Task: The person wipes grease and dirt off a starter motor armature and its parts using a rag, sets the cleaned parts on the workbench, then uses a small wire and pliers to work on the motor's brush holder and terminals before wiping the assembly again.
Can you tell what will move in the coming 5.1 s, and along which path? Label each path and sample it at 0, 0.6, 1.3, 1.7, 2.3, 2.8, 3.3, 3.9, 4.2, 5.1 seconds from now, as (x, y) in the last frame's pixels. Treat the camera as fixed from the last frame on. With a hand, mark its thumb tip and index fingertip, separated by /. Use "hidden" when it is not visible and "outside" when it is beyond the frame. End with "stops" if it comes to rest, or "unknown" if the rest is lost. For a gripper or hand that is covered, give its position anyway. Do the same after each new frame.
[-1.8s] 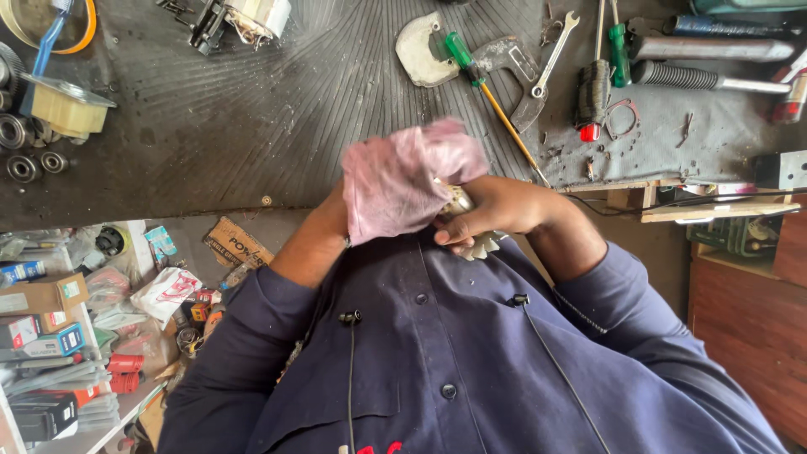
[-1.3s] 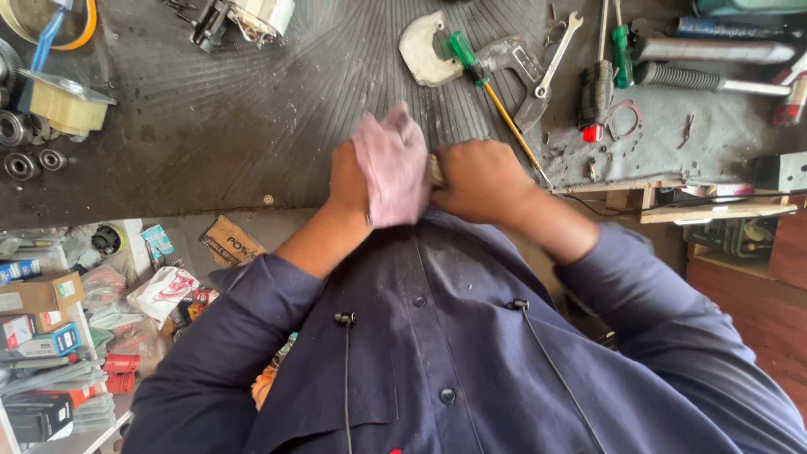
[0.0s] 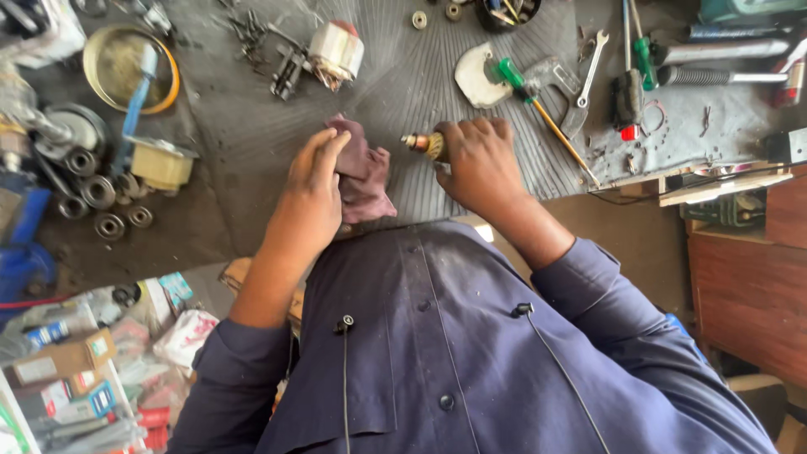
pink rag: (361, 172) (356, 156) (356, 156) (356, 156) (356, 156) (391, 144) (482, 211) (473, 192) (342, 178) (317, 201)
motor armature with fan: (434, 145) (432, 143) (425, 215) (455, 214) (541, 119) (503, 180) (512, 212) (495, 195) (488, 143) hidden
left hand: (335, 175)/(340, 137) (344, 200)/(352, 188) (349, 221)/(345, 199) (368, 213)/(365, 195) (416, 198)/(413, 171) (386, 160)/(375, 144) (475, 220)/(476, 201) (445, 196)/(449, 186) (332, 186)/(321, 173) (309, 219)/(299, 199)
right hand: (443, 169)/(444, 138) (445, 170)/(459, 113) (435, 240)/(452, 178) (467, 238)/(524, 164) (505, 163)/(494, 133) (503, 205)/(496, 182) (533, 233)/(519, 233) (506, 220)/(504, 219) (487, 180)/(477, 167) (366, 18)/outside

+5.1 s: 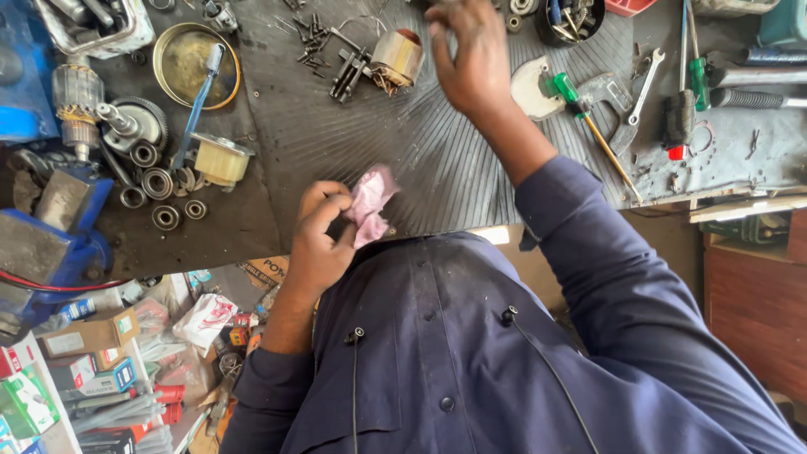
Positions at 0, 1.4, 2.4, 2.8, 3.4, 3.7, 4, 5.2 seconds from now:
pink rag: (369, 204) (339, 159) (336, 190) (365, 199) (387, 208) (430, 215) (430, 222) (479, 127)
motor armature with fan: hidden (456, 86) (473, 11) stops
cylindrical stator with lead wires: (396, 58) (396, 58) (452, 167) (455, 191) (502, 173) stops
metal bearing puller: (349, 72) (349, 72) (349, 72) (349, 72) (349, 72) (349, 72) (372, 98) (770, 44)
left hand: (361, 222)/(352, 202) (317, 188)/(327, 162) (308, 180)/(311, 196) (341, 169)/(346, 182) (367, 200)/(359, 195) (385, 218)/(410, 201) (358, 114)/(360, 79) (469, 174)/(477, 133)
right hand: (428, 26)/(436, 8) (445, 101)/(460, 71) (441, 156)/(452, 134) (444, 205)/(453, 174) (489, 206)/(512, 162) (465, 237)/(477, 202) (467, 237)/(467, 226) (724, 37)/(773, 6)

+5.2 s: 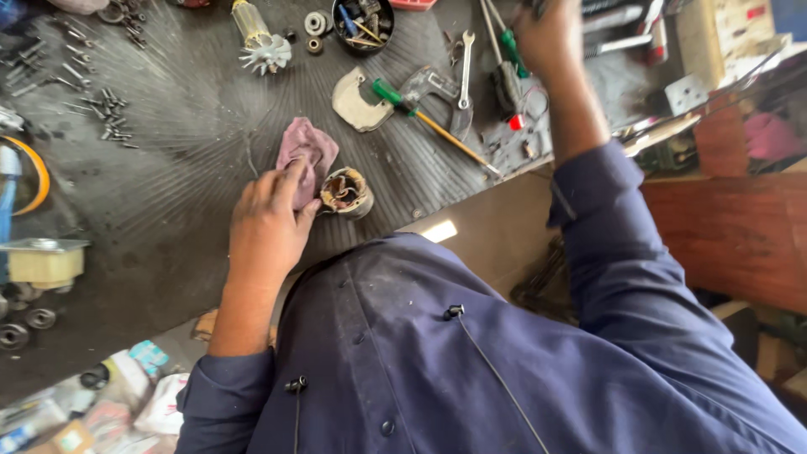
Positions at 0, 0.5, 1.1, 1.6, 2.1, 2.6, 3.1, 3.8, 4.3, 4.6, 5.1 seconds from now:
pink rag: (306, 154) (254, 201) (241, 257) (235, 247) (292, 219) (274, 223) (300, 213) (197, 280) (26, 350) (313, 211) (320, 195)
left hand: (314, 202)/(302, 161) (194, 231)/(211, 221) (210, 270)/(198, 278) (207, 276)/(216, 249) (331, 226)/(323, 204) (335, 224)/(324, 213) (325, 228)/(320, 230) (162, 305)/(163, 307) (0, 327)/outside (296, 218)/(272, 213) (333, 222)/(331, 215)

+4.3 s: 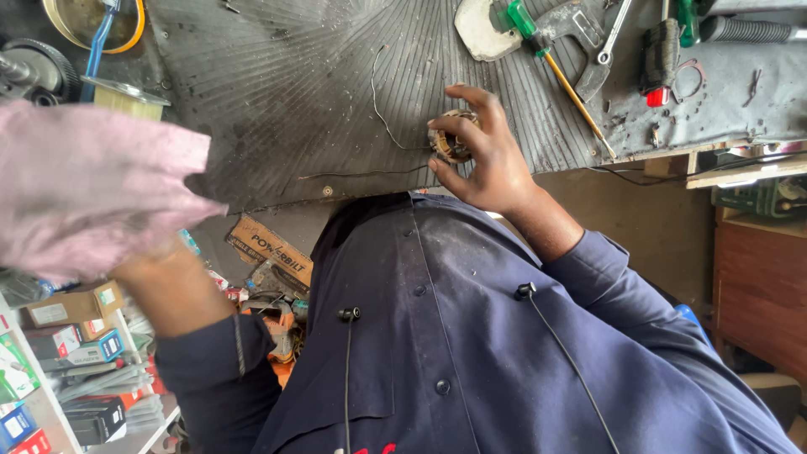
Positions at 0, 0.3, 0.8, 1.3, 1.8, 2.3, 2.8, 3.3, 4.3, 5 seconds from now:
pink rag: (95, 189) (398, 136) (407, 122) (397, 127) (398, 131) (406, 145) (212, 172) (227, 95) stops
small metal terminal clip: hidden hidden hidden hidden hidden hidden hidden hidden (406, 130) (435, 105)
left hand: (77, 155)/(77, 148) (385, 135)/(361, 122) (416, 153)/(418, 145) (398, 152)/(382, 144) (407, 167)/(395, 157) (415, 173)/(405, 167) (181, 167)/(178, 173) (345, 130)/(344, 100) (409, 132)/(407, 118) (422, 146)/(419, 135)
right hand: (438, 165)/(439, 127) (442, 158)/(437, 126) (432, 154)/(437, 130) (434, 149)/(434, 117) (430, 154)/(441, 115) (431, 162)/(426, 144) (432, 153)/(434, 142) (439, 174)/(468, 85) (442, 169)/(459, 97) (443, 168)/(469, 100)

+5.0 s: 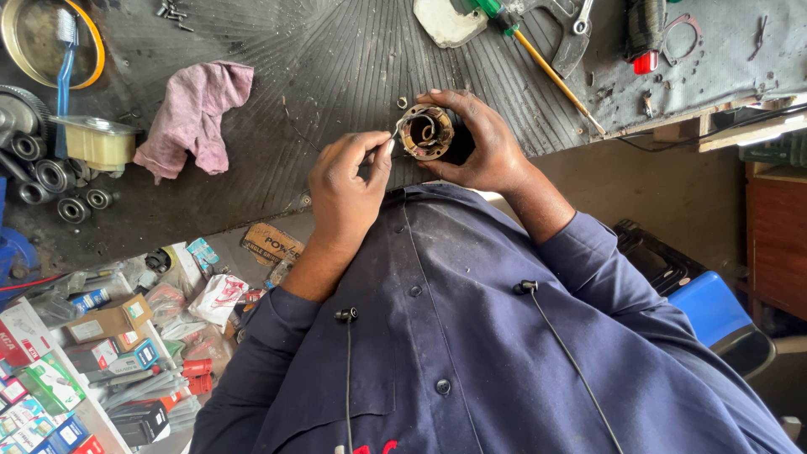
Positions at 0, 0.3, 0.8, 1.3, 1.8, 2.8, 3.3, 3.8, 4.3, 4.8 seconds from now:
left hand: (391, 146)/(386, 136) (394, 149)/(390, 144) (396, 151)/(392, 144) (395, 148)/(393, 142) (405, 133)/(389, 143) (424, 229)/(428, 223) (465, 217)/(485, 224) (542, 267)/(542, 258) (535, 296)/(540, 276) (486, 264)/(483, 256)
right hand: (420, 165)/(434, 93) (421, 166)/(434, 95) (418, 171)/(437, 118) (415, 170)/(447, 134) (412, 176)/(445, 134) (440, 236)/(474, 211) (465, 251)/(476, 224) (512, 237)/(497, 224) (532, 269)/(497, 246) (577, 275)/(543, 245)

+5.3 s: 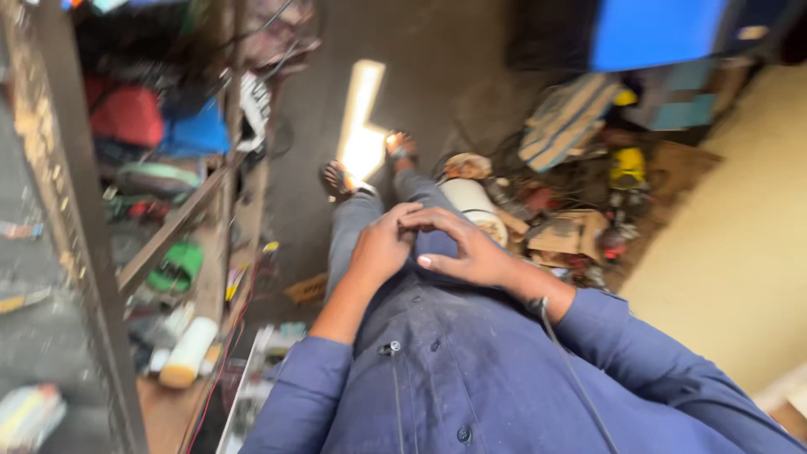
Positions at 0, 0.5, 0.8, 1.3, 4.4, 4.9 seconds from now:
left hand: (416, 226)/(419, 200) outside outside unknown
right hand: (420, 260)/(405, 220) (415, 56)/outside outside unknown

